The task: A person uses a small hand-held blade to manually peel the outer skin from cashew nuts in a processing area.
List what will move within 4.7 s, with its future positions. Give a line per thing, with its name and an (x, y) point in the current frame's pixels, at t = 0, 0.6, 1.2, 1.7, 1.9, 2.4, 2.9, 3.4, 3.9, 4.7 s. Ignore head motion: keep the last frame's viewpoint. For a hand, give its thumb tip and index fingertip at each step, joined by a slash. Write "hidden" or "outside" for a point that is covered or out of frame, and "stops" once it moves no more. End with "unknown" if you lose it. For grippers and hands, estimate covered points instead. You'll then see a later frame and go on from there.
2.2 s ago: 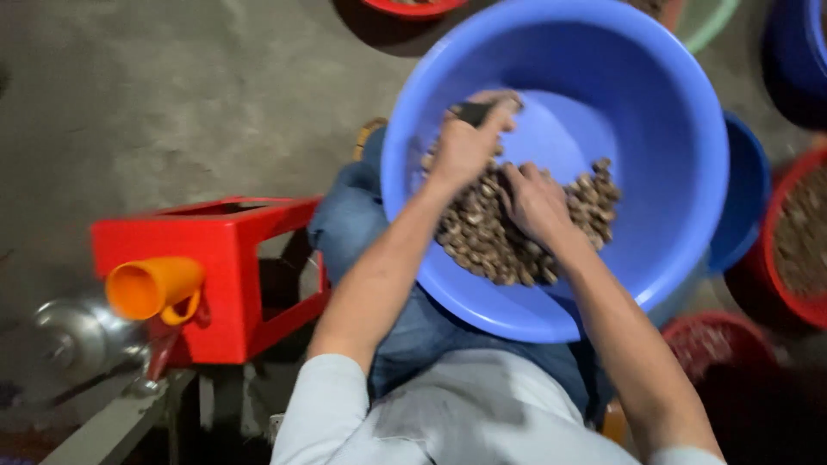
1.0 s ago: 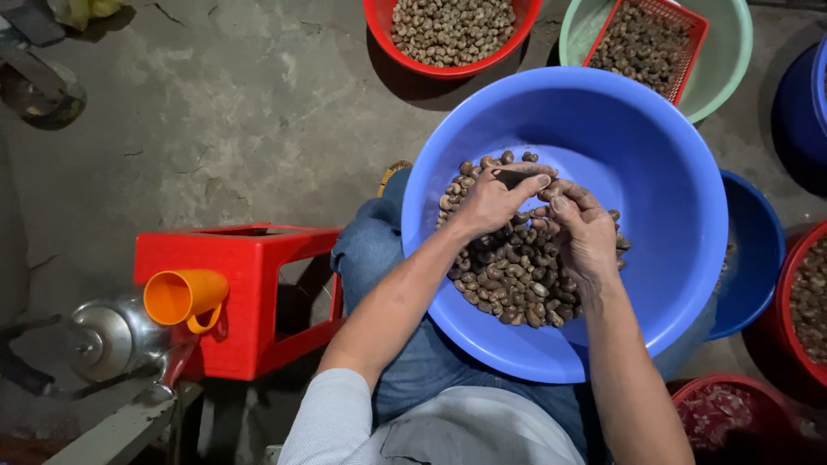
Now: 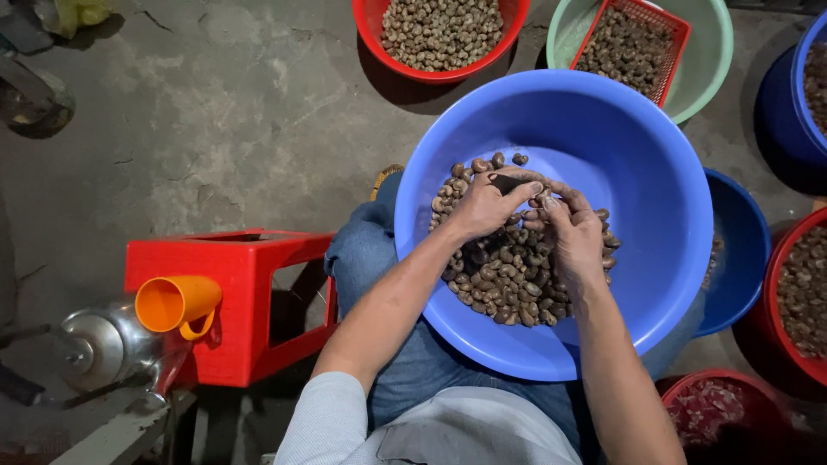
small black peeling blade: (509, 183) (510, 182) (511, 185) (495, 175) (501, 172) (500, 171) (513, 170) (505, 229) (499, 246) (506, 256)
left hand: (528, 182)/(540, 173) (535, 185)/(547, 176) (541, 192)/(549, 182) (527, 175)/(532, 167) (529, 174)/(534, 167) (527, 171)/(530, 161) (531, 169)/(536, 162) (541, 230)/(538, 233) (530, 256)/(520, 250) (538, 255)/(537, 253)
right hand: (553, 201)/(553, 187) (560, 197)/(544, 195) (559, 199)/(545, 199) (681, 223)/(686, 210) (779, 244)/(816, 229) (537, 228)/(534, 209) (518, 222)/(524, 216) (552, 231)/(548, 221) (554, 256)/(551, 246) (558, 259)/(553, 249)

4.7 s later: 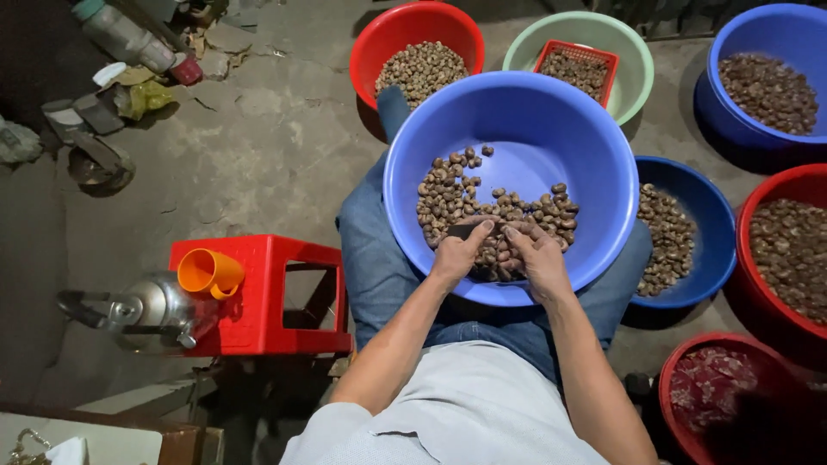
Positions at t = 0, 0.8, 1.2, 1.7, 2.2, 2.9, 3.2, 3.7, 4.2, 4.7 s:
small black peeling blade: (463, 230) (459, 233) (453, 203) (448, 162) (435, 160) (440, 175) (444, 167) (454, 163) (454, 172) (432, 159)
left hand: (487, 223)/(491, 226) (481, 228)/(484, 242) (485, 193)/(478, 218) (481, 156)/(479, 160) (459, 155)/(465, 156) (474, 161)/(459, 184) (472, 157)/(471, 161) (483, 157)/(486, 158) (480, 164)/(480, 169) (455, 153)/(458, 154)
right hand: (510, 231)/(510, 228) (498, 236)/(500, 232) (497, 214)/(500, 211) (501, 183)/(506, 178) (660, 150)/(688, 135) (483, 200)/(491, 193) (479, 175)/(479, 177) (500, 164)/(494, 169) (485, 182)/(494, 175) (578, 135)/(589, 127)

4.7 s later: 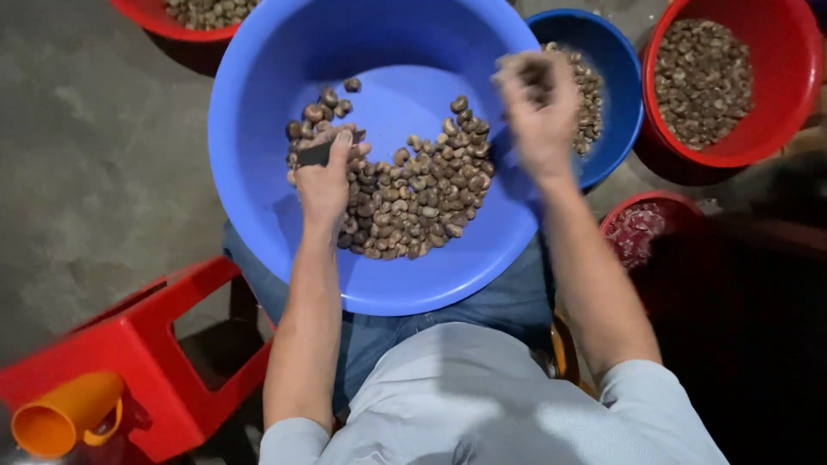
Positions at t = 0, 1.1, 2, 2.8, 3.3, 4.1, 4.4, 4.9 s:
small black peeling blade: (318, 154) (318, 142) (319, 142) (354, 146) (348, 143) (341, 131) stops
cashew nut: hidden hidden hidden hidden (397, 135) (394, 114) (401, 117) (398, 122)
left hand: (345, 138)/(350, 131) (340, 129)/(352, 126) (349, 128)/(350, 115) (378, 127)/(388, 161) (374, 134)/(381, 125) (385, 109)/(386, 132) (377, 120)/(385, 118) (369, 121)/(379, 116)
right hand: (500, 76)/(512, 62) (382, 197)/(356, 181) (459, 150)/(449, 139) (422, 171)/(423, 166) (395, 138)/(396, 131) (404, 121)/(401, 109) (412, 124)/(404, 109) (401, 131)/(398, 108)

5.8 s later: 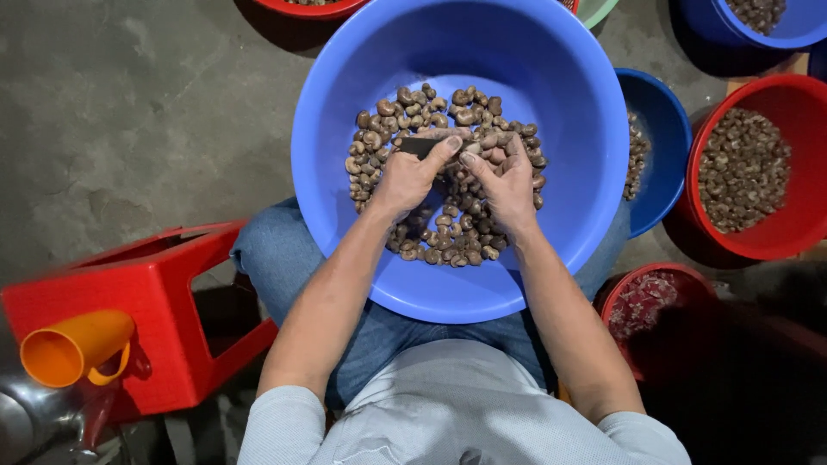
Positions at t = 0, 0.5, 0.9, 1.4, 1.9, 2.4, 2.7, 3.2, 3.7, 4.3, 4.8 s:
cashew nut: (470, 150) (465, 145) (473, 143) (498, 145) hidden hidden hidden hidden hidden hidden hidden
cashew nut: hidden hidden hidden hidden hidden hidden hidden (472, 133) (468, 145) (460, 151) (542, 138)
left hand: (456, 145)/(459, 142) (451, 141)/(457, 137) (456, 142)/(460, 139) (458, 124)/(449, 143) (447, 129)/(453, 117) (443, 132)/(449, 128) (449, 133)/(452, 121) (456, 140)/(462, 131) (451, 144)/(458, 133) (443, 144)/(450, 136) (451, 111)/(428, 122)
right hand: (469, 156)/(486, 144) (468, 153)/(476, 142) (482, 144)/(478, 146) (505, 150)/(503, 146) (641, 132)/(650, 120) (465, 175)/(459, 154) (458, 173)/(467, 156) (477, 139)/(465, 127) (472, 150)/(466, 139) (465, 155)/(464, 148) (542, 146)/(546, 133)

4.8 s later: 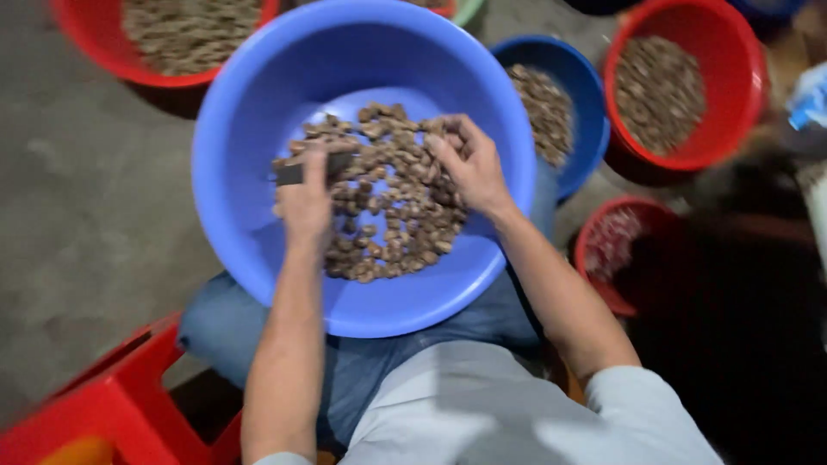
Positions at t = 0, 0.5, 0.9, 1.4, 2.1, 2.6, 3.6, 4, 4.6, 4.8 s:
small black peeling blade: (310, 169) (284, 164) (251, 191) (195, 208) (208, 185) (214, 176) (174, 155) (228, 228) (408, 212) (387, 214)
large periwinkle plastic basin: (364, 167) (364, 167) (364, 167) (382, 163) (381, 174) (395, 181) (360, 204) (395, 202) (396, 191) (396, 191)
cashew nut: (430, 132) (547, 124) hidden hidden hidden hidden hidden hidden hidden hidden
left hand: (329, 137)/(322, 153) (283, 141)/(313, 142) (236, 169)/(277, 159) (184, 177)/(217, 184) (204, 156)/(236, 173) (220, 148)/(251, 166) (185, 136)/(209, 168) (234, 208)/(261, 229) (405, 221)/(411, 225) (394, 228)/(379, 199)
right hand: (432, 140)/(433, 126) (548, 130)/(549, 110) (447, 194)/(453, 172) (504, 152)/(541, 118) (517, 156)/(523, 148) (532, 171)/(544, 169) (516, 208)/(518, 206) (528, 190)/(540, 191) (401, 233)/(394, 216) (401, 220)/(401, 210)

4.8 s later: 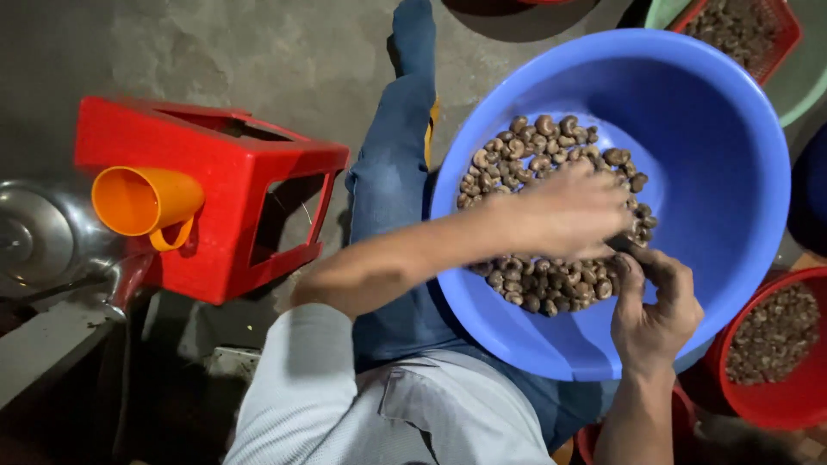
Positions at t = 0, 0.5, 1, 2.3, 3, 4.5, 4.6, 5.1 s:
small black peeling blade: (620, 242) (610, 228) (592, 227) (592, 230) (635, 271) (600, 169) (604, 178) (605, 184)
left hand: (600, 254)/(615, 217) (435, 72)/(434, 64) (431, 89)/(435, 84) (432, 90)/(434, 81) (556, 179)/(573, 155) (633, 185)/(641, 173) (632, 197)/(649, 183) (635, 201)/(648, 189)
right hand: (627, 260)/(644, 255) (616, 265)/(629, 256) (595, 261)/(606, 246) (589, 265)/(603, 247) (646, 295)/(636, 282) (637, 204)/(636, 179) (642, 205)/(640, 182) (641, 210)/(650, 183)

